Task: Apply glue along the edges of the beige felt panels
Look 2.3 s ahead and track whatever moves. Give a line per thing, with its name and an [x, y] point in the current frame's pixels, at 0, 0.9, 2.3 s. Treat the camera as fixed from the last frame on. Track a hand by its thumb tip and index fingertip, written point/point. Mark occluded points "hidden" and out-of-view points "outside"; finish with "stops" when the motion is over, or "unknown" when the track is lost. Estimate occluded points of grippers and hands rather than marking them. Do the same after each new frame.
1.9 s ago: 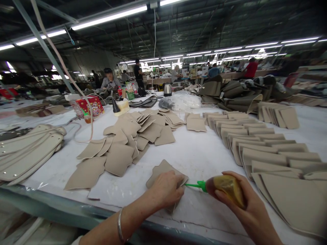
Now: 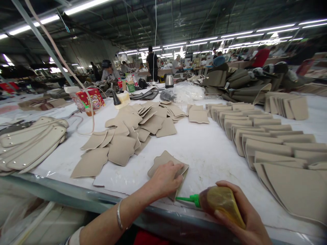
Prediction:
glue bottle with green nozzle: [220, 203] [221, 186] [227, 183]
right hand: [219, 200]/[220, 184] [217, 187]/[221, 172] [220, 182]/[229, 170]

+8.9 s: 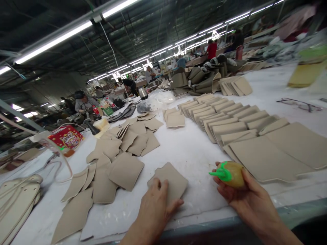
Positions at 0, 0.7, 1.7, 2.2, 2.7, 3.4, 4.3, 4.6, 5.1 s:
glue bottle with green nozzle: [231, 174] [231, 175] [214, 175] [209, 174] [210, 173] [214, 175] [215, 181] [217, 187] [216, 198]
left hand: [175, 201]/[169, 185] [177, 202]/[178, 192] [175, 179]/[179, 176] [176, 180]/[182, 177] [177, 181]/[183, 178] [178, 181]/[183, 177] [177, 183]/[180, 176] stops
right hand: [237, 171]/[227, 164] [236, 169]/[227, 164] [207, 180]/[211, 158] [202, 177]/[205, 159] [202, 177]/[205, 159] [206, 177]/[209, 160] [211, 186]/[213, 169] [212, 192]/[213, 174] [212, 197]/[213, 179]

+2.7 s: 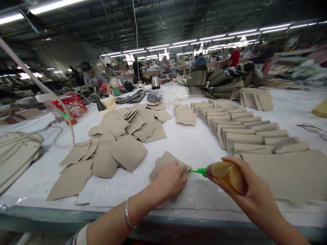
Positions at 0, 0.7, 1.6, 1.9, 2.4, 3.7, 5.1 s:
glue bottle with green nozzle: [225, 176] [229, 178] [228, 185] [228, 190] [226, 200] [227, 191] [231, 185]
right hand: [216, 176]/[223, 160] [220, 178]/[226, 163] [223, 187]/[226, 173] [222, 193]/[226, 177] [223, 198]/[225, 182] [223, 195]/[227, 179] [225, 183]/[232, 170]

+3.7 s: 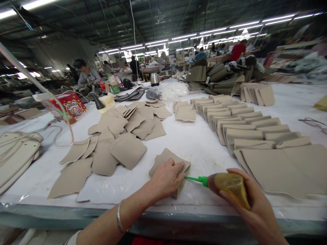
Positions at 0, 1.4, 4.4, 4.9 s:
glue bottle with green nozzle: [226, 186] [231, 180] hidden hidden
beige notched felt panel: [170, 169] [170, 168] [188, 116] [188, 116]
beige notched felt panel: hidden hidden [164, 110] [168, 142]
left hand: [184, 173]/[185, 166] [183, 171]/[188, 166] [168, 116]/[167, 116] [159, 144]/[165, 141]
right hand: [222, 190]/[226, 175] [224, 179]/[232, 165] unknown

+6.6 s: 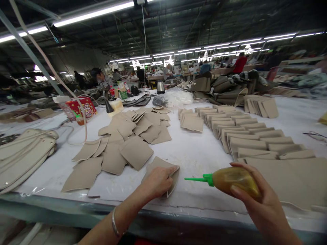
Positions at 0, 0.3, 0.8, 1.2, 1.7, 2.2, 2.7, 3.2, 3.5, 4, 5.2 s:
glue bottle with green nozzle: [234, 182] [216, 176] [209, 174] [209, 172] [210, 169] [210, 180] [211, 186] [210, 195] [213, 183] [210, 183] [214, 177]
left hand: [167, 178]/[178, 167] [168, 178]/[180, 168] [170, 179]/[180, 169] [170, 179]/[179, 169] [171, 180]/[179, 171] [171, 180]/[178, 172] [172, 180]/[176, 171] [173, 181]/[176, 171] [172, 180]/[176, 172] [171, 180]/[177, 172] [170, 180]/[178, 170]
right hand: [229, 182]/[232, 165] [210, 179]/[215, 162] [202, 175]/[206, 160] [202, 173]/[207, 159] [205, 172]/[210, 160] [206, 180]/[208, 166] [208, 188]/[209, 173] [207, 194]/[209, 177] [208, 186]/[212, 172] [208, 183]/[210, 169] [208, 178]/[213, 165]

